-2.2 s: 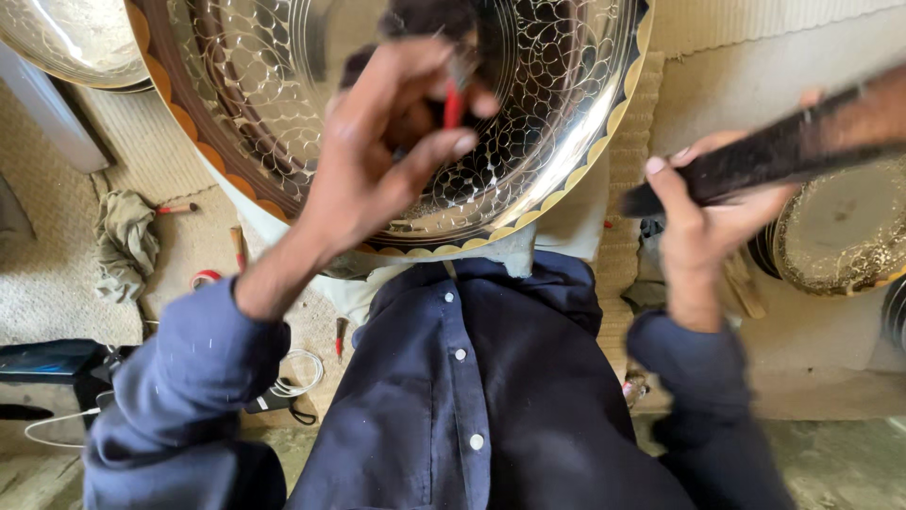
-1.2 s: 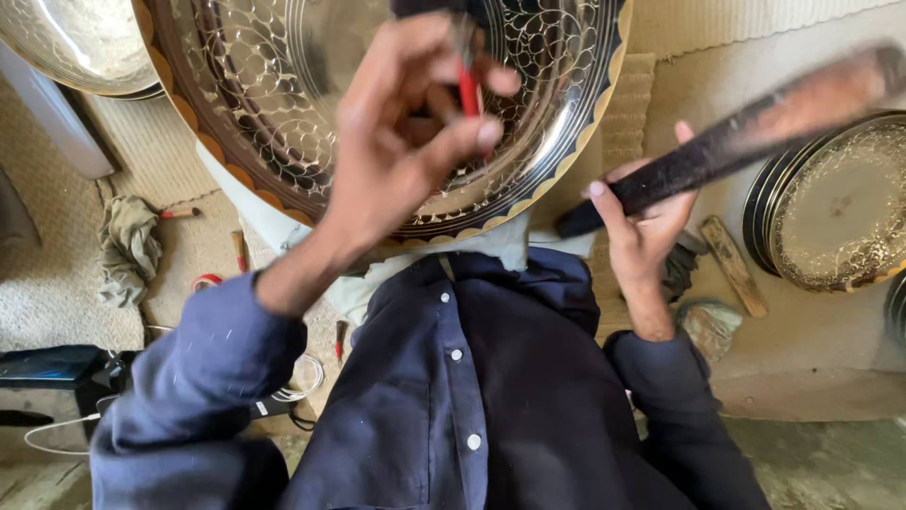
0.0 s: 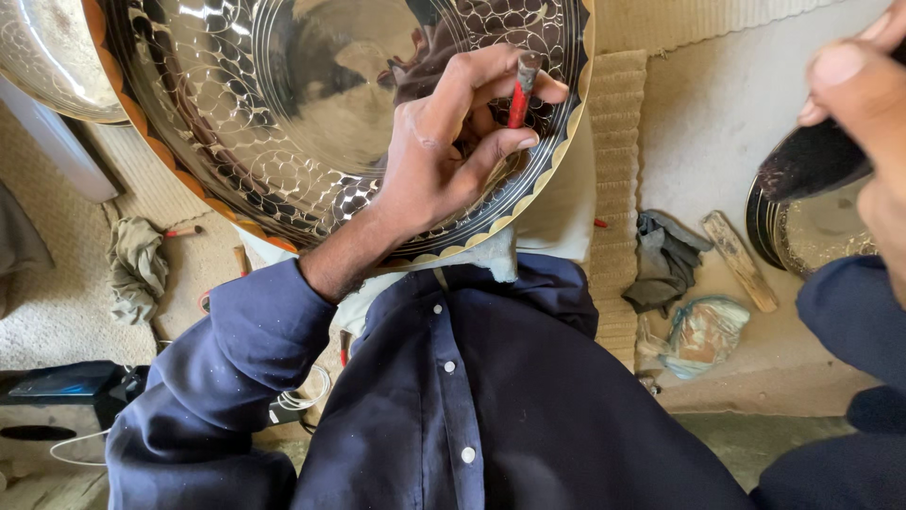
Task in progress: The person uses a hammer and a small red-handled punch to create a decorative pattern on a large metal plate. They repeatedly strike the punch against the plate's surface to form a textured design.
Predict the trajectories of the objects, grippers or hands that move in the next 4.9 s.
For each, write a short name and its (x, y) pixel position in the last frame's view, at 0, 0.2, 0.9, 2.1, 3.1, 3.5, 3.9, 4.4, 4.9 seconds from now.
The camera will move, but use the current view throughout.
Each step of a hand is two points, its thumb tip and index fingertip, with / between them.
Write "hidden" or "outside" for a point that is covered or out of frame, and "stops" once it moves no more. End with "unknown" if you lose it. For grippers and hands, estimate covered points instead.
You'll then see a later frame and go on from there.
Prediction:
small red-handled punch: (521, 96) (519, 97) (518, 90) (518, 96) (522, 99) (520, 106) (529, 102) (527, 103) (521, 116)
dark wooden bar mallet: (842, 142) (743, 51) (663, 41) (751, 40) (677, 44) (616, 59) (818, 56) (809, 48) (638, 85)
left hand: (526, 133)/(509, 59) (528, 133)/(507, 64) (523, 128)/(500, 57) (522, 128)/(507, 53) (527, 131)/(520, 62) (520, 135)/(514, 55) (527, 138)/(519, 66) (523, 139)/(522, 65) (521, 146)/(520, 75)
right hand: (829, 86)/(834, 94) (788, 122)/(762, 57) (747, 106)/(734, 45) (718, 93)/outside (706, 125)/(704, 12) (718, 133)/(724, 43) (715, 96)/(750, 64) (721, 118)/(750, 56) (723, 142)/(732, 10)

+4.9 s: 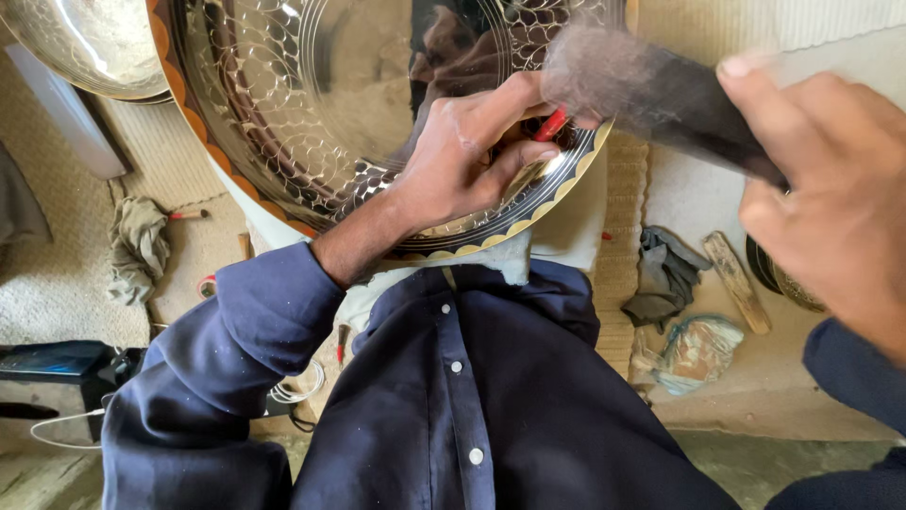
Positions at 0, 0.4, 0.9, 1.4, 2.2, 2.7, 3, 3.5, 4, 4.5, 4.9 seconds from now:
small red-handled punch: (552, 123) (549, 128) (555, 127) (555, 131) (553, 129) (559, 132) (542, 134) (532, 107) (542, 120) (530, 123) (529, 115)
dark wooden bar mallet: (665, 102) (666, 113) (752, 99) (673, 111) (802, 65) (810, 52) (659, 120) (716, 187) (887, 144) (710, 88) (735, 74)
left hand: (548, 153)/(556, 84) (546, 155)/(560, 88) (547, 156)/(567, 85) (548, 161)/(574, 88) (547, 163)/(572, 89) (547, 164)/(574, 93) (532, 159)/(560, 92) (530, 147)/(535, 67) (535, 157)/(550, 73) (529, 153)/(539, 69) (525, 151)/(539, 65)
right hand: (741, 163)/(764, 38) (749, 173)/(771, 65) (735, 180)/(800, 80) (717, 170)/(760, 89) (711, 176)/(822, 60) (739, 190)/(818, 71) (726, 182)/(770, 81) (600, 216)/(672, 176) (726, 225)/outside (725, 177)/(769, 76) (733, 181)/(835, 42)

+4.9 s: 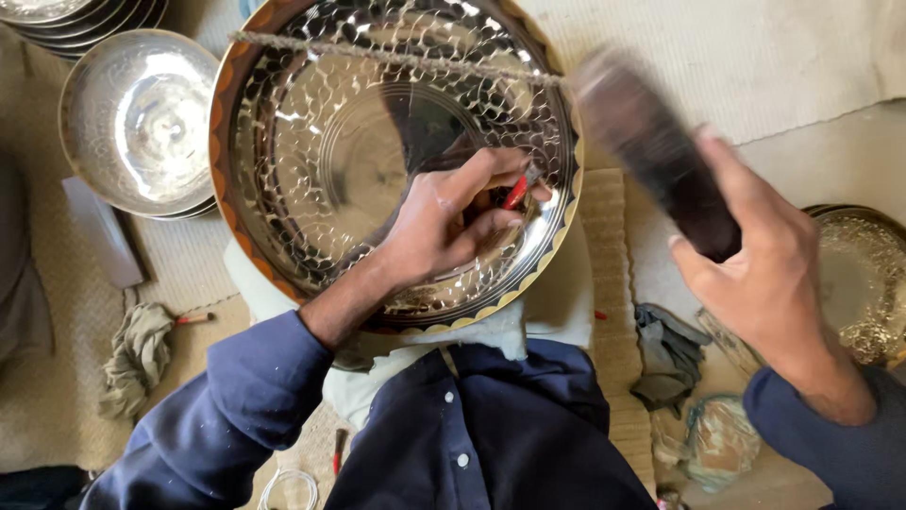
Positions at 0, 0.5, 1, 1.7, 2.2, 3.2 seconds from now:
small red-handled punch: (520, 188) (528, 180) (531, 204) (520, 177) (517, 181) (517, 184)
dark wooden bar mallet: (660, 156) (703, 123) (706, 160) (618, 162) (605, 159) (602, 163)
left hand: (518, 215)/(524, 155) (524, 212)/(526, 149) (547, 209)/(555, 146) (520, 207)/(522, 147) (516, 212)/(522, 151) (520, 210)/(524, 156)
right hand: (679, 233)/(714, 131) (710, 220)/(778, 98) (710, 230)/(763, 99) (684, 214)/(665, 133) (664, 208)/(644, 131) (668, 206)/(654, 123)

